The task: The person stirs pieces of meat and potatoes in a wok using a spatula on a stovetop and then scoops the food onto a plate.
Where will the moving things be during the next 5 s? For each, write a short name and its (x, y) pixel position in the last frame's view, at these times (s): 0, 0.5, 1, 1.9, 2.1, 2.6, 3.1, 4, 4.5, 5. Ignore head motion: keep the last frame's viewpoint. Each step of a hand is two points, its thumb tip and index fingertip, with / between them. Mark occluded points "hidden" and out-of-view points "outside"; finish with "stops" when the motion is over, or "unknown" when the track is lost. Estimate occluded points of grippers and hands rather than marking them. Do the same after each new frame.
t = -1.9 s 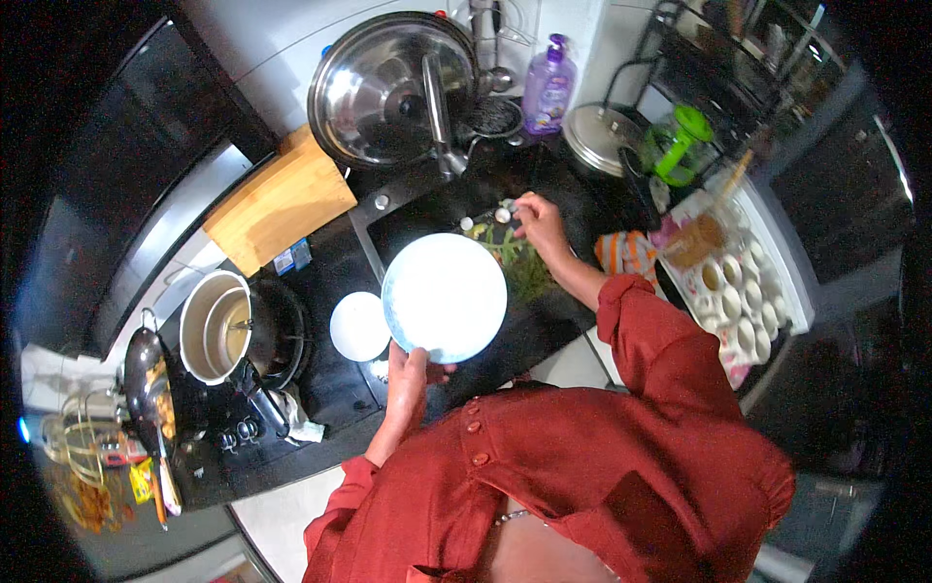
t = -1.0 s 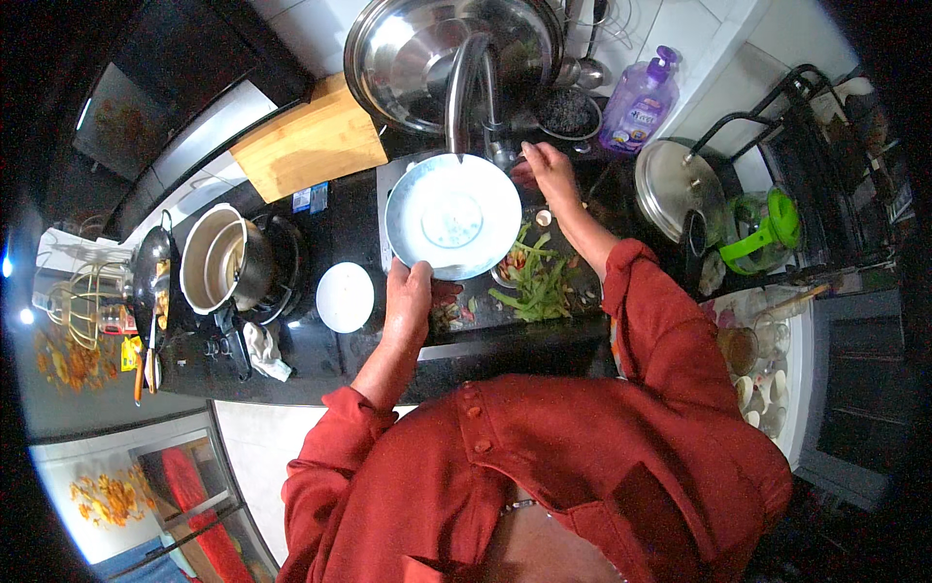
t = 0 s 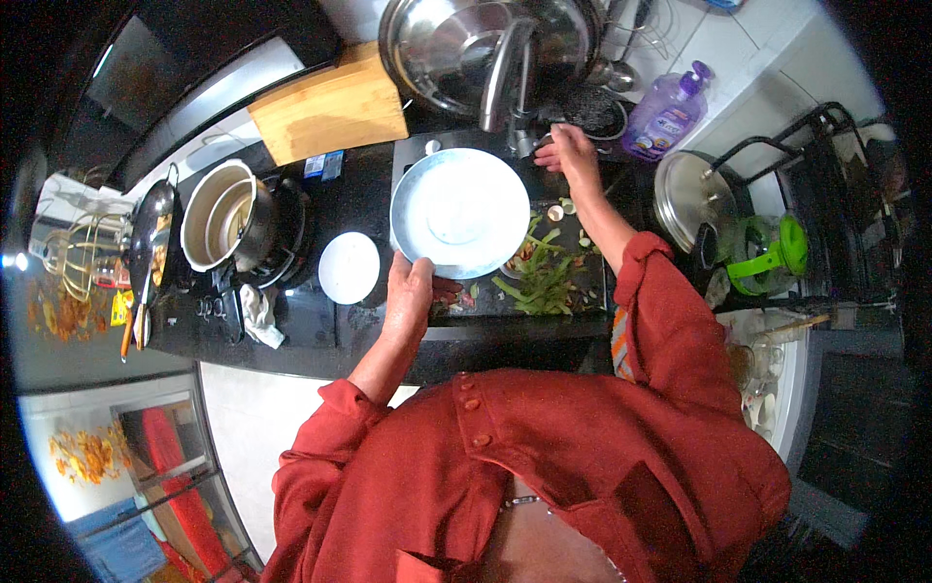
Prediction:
blue and white shallow bowl: (460, 213) (335, 337) (175, 414) (114, 282) (114, 272) (106, 278) (177, 381) (309, 334) (298, 316) (298, 316)
left hand: (431, 263)/(430, 241) (326, 378)/(334, 352) (192, 437)/(201, 425) (111, 292)/(106, 289) (112, 278)/(104, 270) (104, 294)/(109, 285) (175, 383)/(185, 373) (299, 338)/(312, 327) (282, 348)/(280, 327) (257, 323)/(260, 317)
right hand: (556, 127)/(552, 131) (481, 306)/(478, 304) (305, 409)/(306, 409) (214, 354)/(217, 356) (210, 358)/(214, 359) (207, 395)/(210, 392) (239, 398)/(241, 396) (310, 427)/(311, 422) (311, 421)/(311, 416) (301, 404)/(302, 401)

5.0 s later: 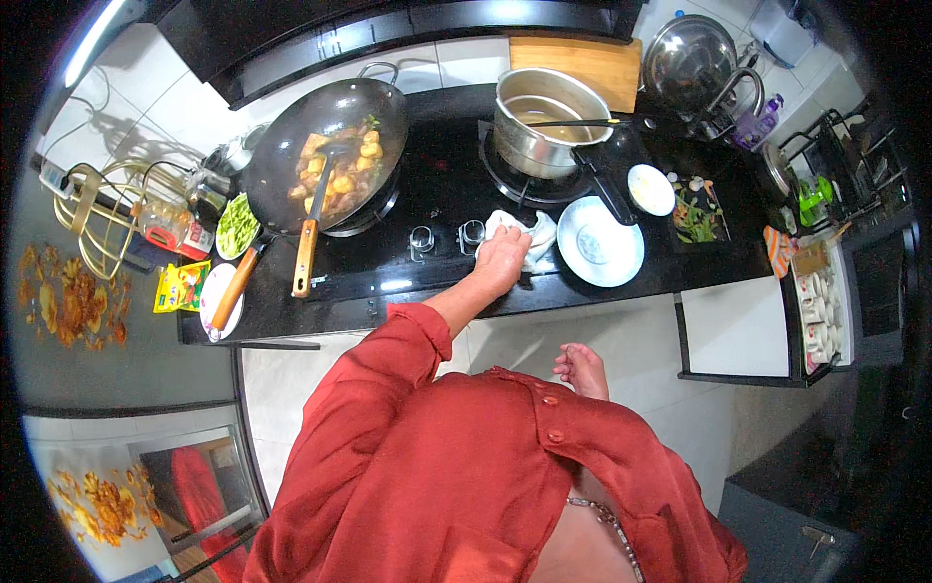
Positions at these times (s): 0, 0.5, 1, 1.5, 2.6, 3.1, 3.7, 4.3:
wooden-handled metal spatula: (313, 216) (313, 216) (317, 217) (324, 134) (347, 141) (354, 128) (369, 159) (397, 120)
white dishcloth: (521, 236) (501, 248) stops
left hand: (514, 255)/(524, 247) (473, 344)/(462, 352) (350, 345)/(366, 366) (229, 318)/(248, 318) (273, 311)/(288, 314) (277, 310)/(291, 314) (282, 310)/(296, 313) (284, 309)/(299, 311)
right hand: (572, 347)/(564, 347) (507, 292)/(502, 287) (338, 260)/(308, 248) (306, 143)/(304, 135) (338, 120)/(342, 124) (341, 111)/(345, 114) (367, 151)/(370, 154) (379, 87)/(390, 90)

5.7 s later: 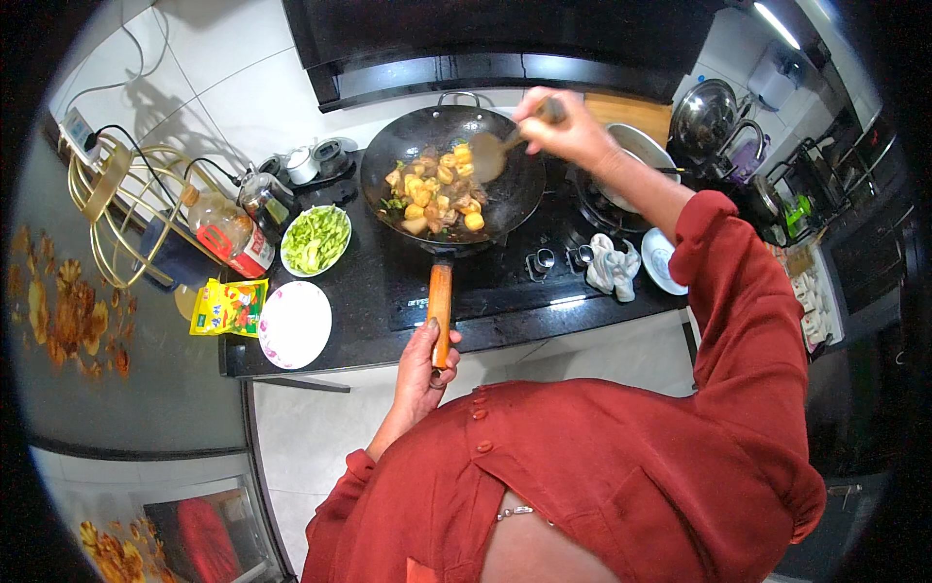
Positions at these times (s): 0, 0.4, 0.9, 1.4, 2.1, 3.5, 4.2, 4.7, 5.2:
wooden-handled metal spatula: (515, 137) (471, 141) (449, 197) (511, 140) (475, 152) (484, 137) (432, 169) (452, 149) (519, 142)
right hand: (520, 125)/(519, 123) (482, 129)/(478, 129) (478, 214)/(466, 205) (507, 104)/(510, 110) (474, 139)/(474, 135) (496, 132)/(491, 130) (450, 164)/(443, 164) (449, 146)/(451, 140) (519, 109)/(518, 115)

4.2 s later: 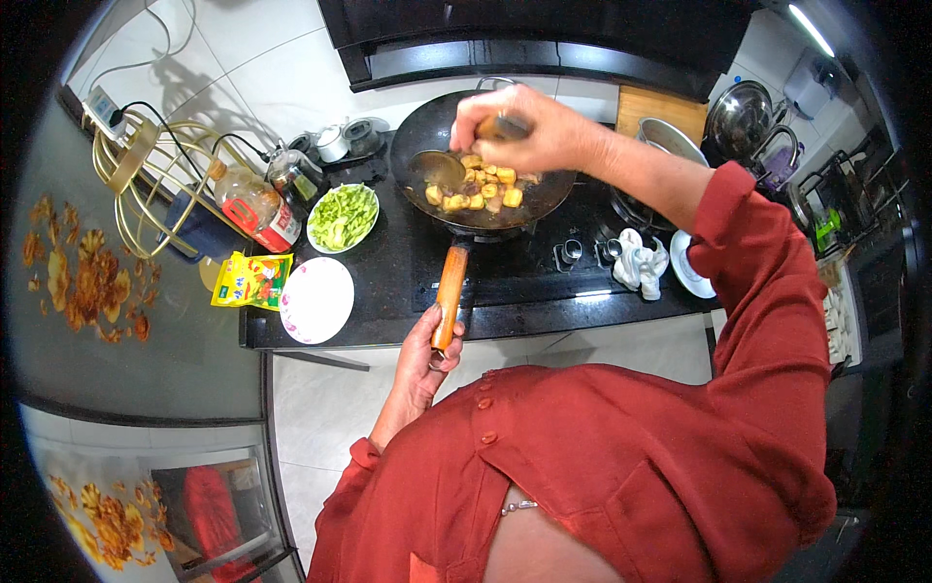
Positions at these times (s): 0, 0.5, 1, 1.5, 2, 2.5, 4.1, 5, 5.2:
wooden-handled metal spatula: (463, 150) (485, 132) (554, 129) (583, 123) (510, 147) (527, 133) (552, 159) (540, 159) (527, 190)
right hand: (481, 146)/(474, 146) (482, 129)/(484, 123) (554, 96)/(553, 102) (585, 88)/(589, 94) (522, 152)/(513, 145) (543, 111)/(538, 113) (575, 138)/(576, 147) (566, 138)/(561, 144) (555, 186)/(551, 189)

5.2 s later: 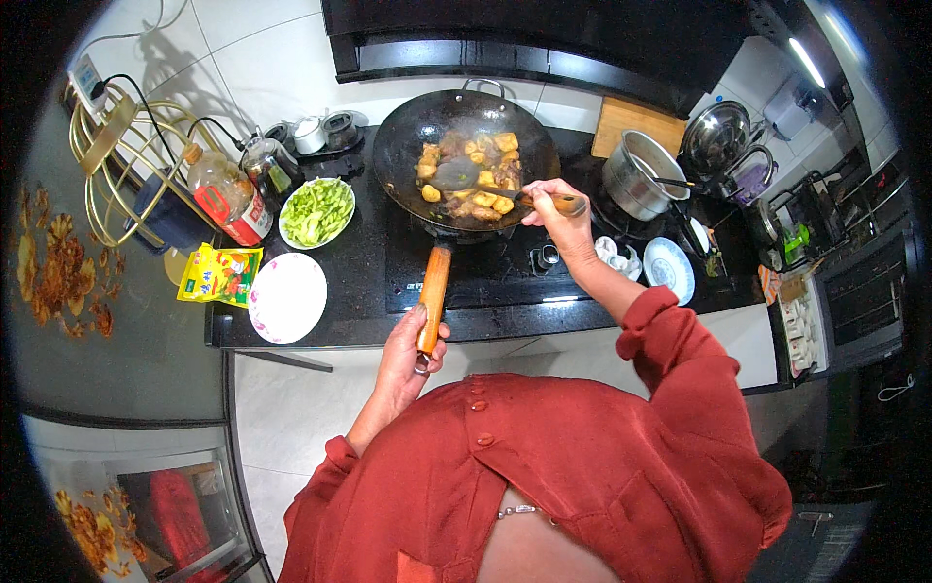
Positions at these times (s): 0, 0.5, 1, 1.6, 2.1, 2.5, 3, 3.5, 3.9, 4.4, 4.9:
wooden-handled metal spatula: (507, 192) (517, 181) (507, 174) (509, 181) (497, 187) (513, 173) (504, 157) (504, 160) (505, 167) (510, 156) (507, 164)
left hand: (420, 307)/(433, 314) (419, 306)/(431, 308) (419, 306)/(432, 310) (422, 307)/(436, 316) (417, 308)/(428, 316) (413, 307)/(426, 318) (416, 301)/(442, 302) (405, 293)/(432, 299) stops
right hand: (535, 190)/(531, 192) (558, 157)/(551, 164) (543, 148)/(537, 153) (543, 155)/(539, 157) (538, 174)/(532, 178) (544, 156)/(539, 162) (537, 130)/(532, 137) (521, 147)/(520, 156) (538, 148)/(534, 156) (536, 136)/(532, 141) (536, 142)/(531, 150)

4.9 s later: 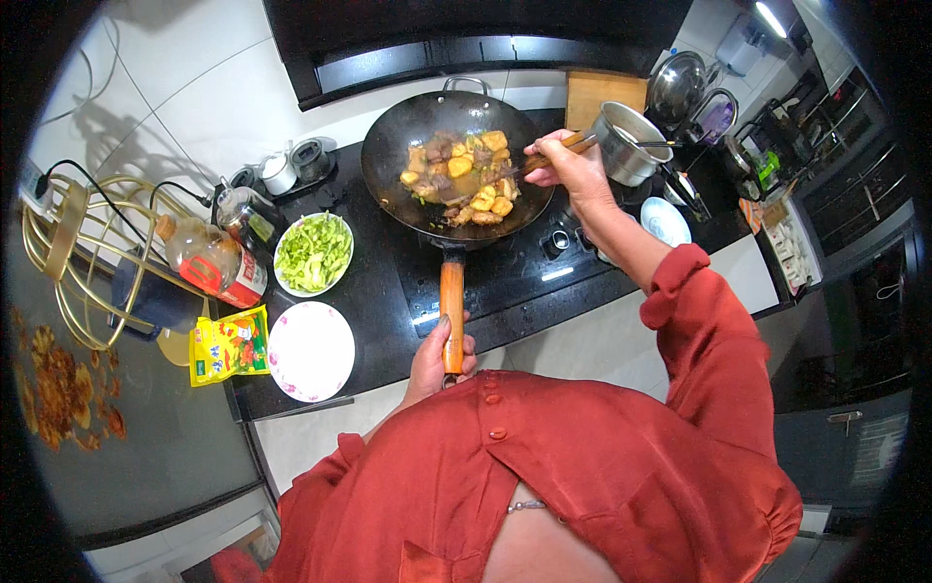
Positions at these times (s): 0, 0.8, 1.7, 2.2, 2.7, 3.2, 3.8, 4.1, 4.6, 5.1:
wooden-handled metal spatula: (518, 168) (538, 143) (530, 164) (525, 153) (521, 148) (519, 136) (491, 147) (487, 159) (544, 147) (518, 147)
right hand: (544, 141)/(539, 149) (572, 117)/(564, 121) (552, 129)/(548, 141) (547, 118)/(542, 129) (533, 109)/(532, 120) (534, 99)/(531, 108) (507, 107)/(508, 119) (507, 120)/(504, 133) (550, 87)/(552, 97) (514, 100)/(519, 110)

